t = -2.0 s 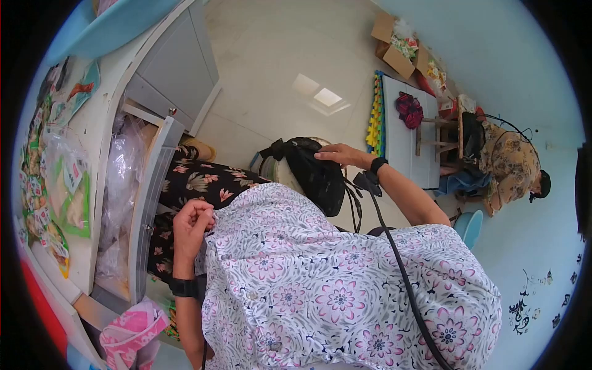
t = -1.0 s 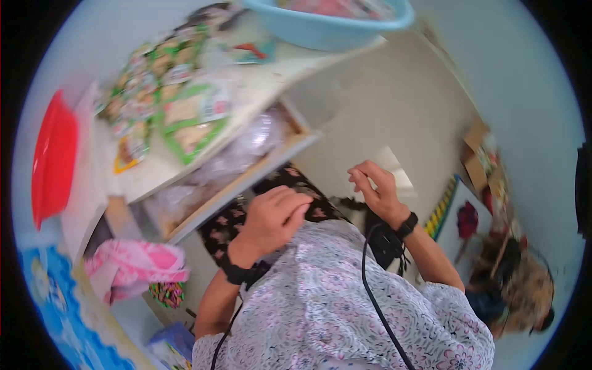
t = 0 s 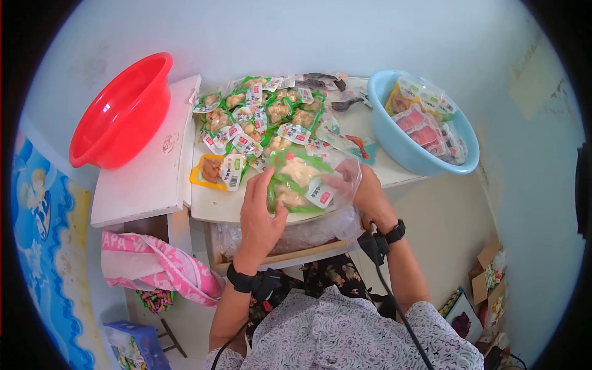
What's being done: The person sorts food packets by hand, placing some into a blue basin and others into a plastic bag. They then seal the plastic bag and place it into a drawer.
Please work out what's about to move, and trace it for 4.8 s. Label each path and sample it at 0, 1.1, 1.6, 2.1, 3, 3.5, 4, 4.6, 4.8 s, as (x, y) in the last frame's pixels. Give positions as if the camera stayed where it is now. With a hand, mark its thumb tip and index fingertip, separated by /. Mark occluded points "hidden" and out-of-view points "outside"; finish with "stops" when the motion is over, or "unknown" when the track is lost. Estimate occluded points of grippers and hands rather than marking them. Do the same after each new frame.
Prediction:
left hand: (278, 201)/(271, 168) (261, 204)/(277, 163) (321, 203)/(317, 169) (322, 203)/(318, 168) unknown
right hand: (329, 178)/(341, 178) (327, 160)/(330, 155) (354, 162)/(350, 153) (346, 173)/(357, 158) (238, 252)/(210, 267) unknown

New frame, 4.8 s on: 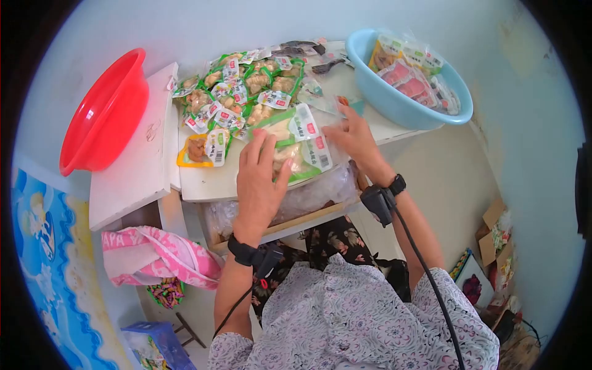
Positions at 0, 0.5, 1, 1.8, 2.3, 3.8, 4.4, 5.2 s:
clear zip bag of large light-green food packets: (296, 144) (257, 122) (282, 132) (284, 137) (282, 128) stops
left hand: (287, 163)/(273, 137) (271, 158)/(210, 128) (293, 160)/(266, 138) (285, 164)/(280, 152) (278, 143)/(274, 129) (238, 90)/(245, 83) (223, 93)/(231, 86) (242, 122)/(226, 101)
right hand: (323, 126)/(336, 105) (278, 91)/(237, 55) (312, 105)/(295, 50) (302, 155)/(303, 132) (307, 124)/(300, 113) (265, 90)/(269, 69) (334, 97)/(324, 83) (312, 99)/(314, 114)

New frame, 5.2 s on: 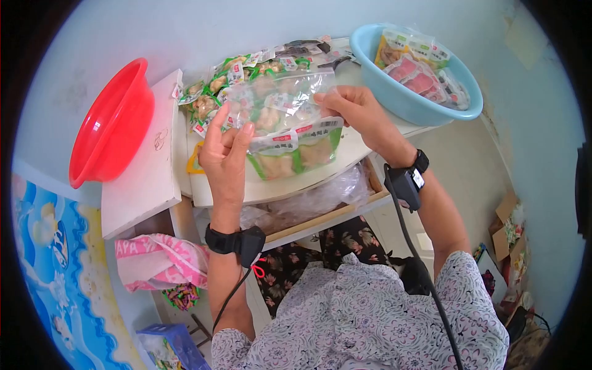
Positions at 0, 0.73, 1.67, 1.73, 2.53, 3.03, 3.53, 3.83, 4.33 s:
clear zip bag of large light-green food packets: (289, 128) (296, 147) (398, 22) (406, 27) (397, 74) stops
left hand: (248, 128)/(232, 107) (273, 157)/(255, 121) (277, 168)/(265, 137) (276, 168)/(265, 137) (271, 166)/(264, 145) (247, 202)/(241, 190) (313, 222)/(307, 201) (337, 207)/(335, 190) (312, 209)/(313, 206)
right hand: (318, 101)/(322, 116) (306, 108)/(313, 87) (426, 16)/(429, 30) (429, 21)/(432, 33) (375, 56)/(367, 38) (329, 197)/(325, 192) (363, 190)/(361, 182) (367, 194)/(368, 181) (362, 186)/(364, 182)

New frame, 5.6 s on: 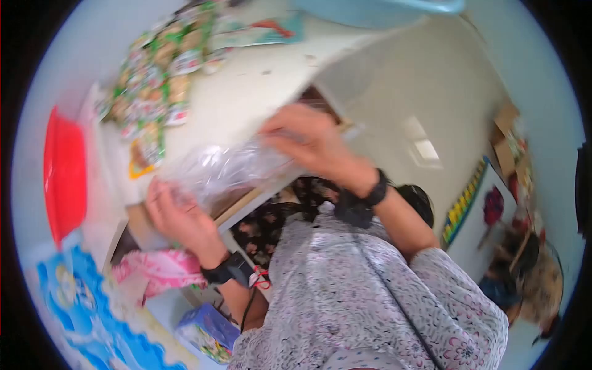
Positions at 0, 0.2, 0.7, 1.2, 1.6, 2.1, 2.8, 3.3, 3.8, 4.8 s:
clear zip bag with red seal line: (222, 168) (207, 174) (204, 163) (215, 158) (209, 162) (202, 148) (215, 134) (188, 137) (188, 135) (196, 143)
small green-edged food packet: (192, 43) (192, 43) (192, 43) (192, 43) (192, 43) (192, 43) (192, 43) (192, 43) (192, 43) (258, 82)
crumpled clear plastic bags: (273, 157) (293, 135) (285, 136) (290, 122) (260, 150) stops
left hand: (158, 190)/(152, 180) (147, 211)/(143, 201) (156, 218)/(144, 209) (171, 212)/(151, 202) (166, 205)/(139, 194) (176, 197)/(157, 177) (165, 192)/(155, 183) (205, 143)/(195, 129) (218, 119)/(208, 132) (208, 133)/(202, 135)
right hand: (272, 142)/(270, 134) (308, 114)/(300, 107) (301, 137)/(299, 104) (278, 148)/(275, 142) (213, 137)/(228, 116) (219, 101)/(220, 113) (235, 80)/(241, 76) (218, 105)/(210, 71) (195, 98)/(174, 82) (280, 60)/(295, 56)

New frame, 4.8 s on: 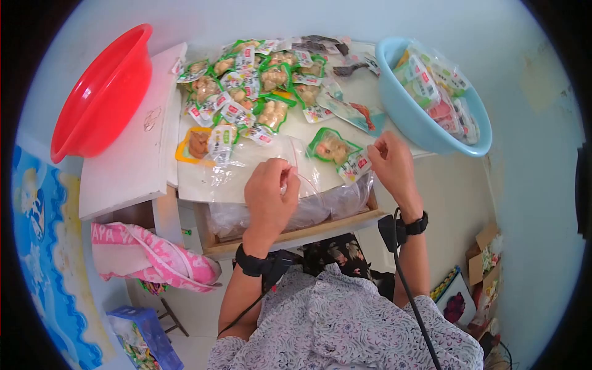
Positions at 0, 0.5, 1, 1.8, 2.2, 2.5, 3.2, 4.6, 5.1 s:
clear zip bag with red seal line: (254, 168) (251, 173) (246, 177) (257, 117) (257, 124) (257, 124) (257, 124) (275, 135) (293, 155)
small green-edged food packet: (337, 153) (332, 157) (363, 154) (289, 144) (290, 146) (290, 146) (290, 146) (285, 146) (292, 165)
left hand: (293, 172)/(287, 171) (294, 169)/(288, 171) (297, 173)/(293, 174) (310, 151)/(305, 133) (377, 239)/(389, 228) (354, 289)/(355, 277) (382, 324)/(404, 295) (306, 180)/(305, 173) (337, 190)/(335, 176)
right hand: (366, 148)/(374, 150) (346, 170)/(364, 164) (382, 165)/(385, 167) (330, 153)/(327, 139) (356, 135)/(350, 133) (429, 129)/(424, 122) (384, 167)/(384, 161) (320, 160)/(325, 153) (327, 163)/(324, 157)

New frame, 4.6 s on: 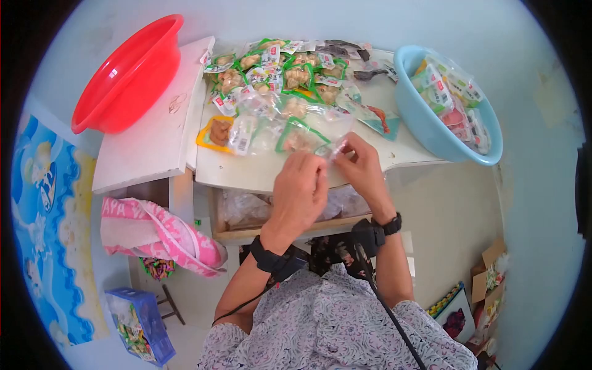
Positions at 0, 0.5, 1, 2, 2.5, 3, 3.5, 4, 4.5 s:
clear zip bag with red seal line: (294, 129) (310, 149) (299, 152) (304, 158) (309, 160) (313, 167) (313, 167) (316, 161) (319, 159)
small green-edged food packet: (303, 141) (307, 160) (265, 164) (291, 168) stops
small green-edged food packet: (293, 107) (293, 107) (293, 107) (293, 107) (305, 108) (325, 114) (392, 158) (345, 167) (318, 142)
left hand: (321, 172)/(321, 165) (349, 184)/(348, 169) (313, 142)/(312, 115) (279, 103)/(276, 90) (306, 121)/(294, 85) (340, 109)/(306, 85) (338, 185)/(328, 151) (358, 191)/(366, 176) (330, 190)/(328, 163)
right hand: (335, 156)/(341, 150) (342, 159)/(339, 154) (335, 161)/(329, 147) (352, 155)/(344, 152) (352, 157)/(345, 155) (354, 154)/(363, 132) (399, 168)/(396, 165) (365, 176)/(358, 179) (343, 158)/(349, 138)

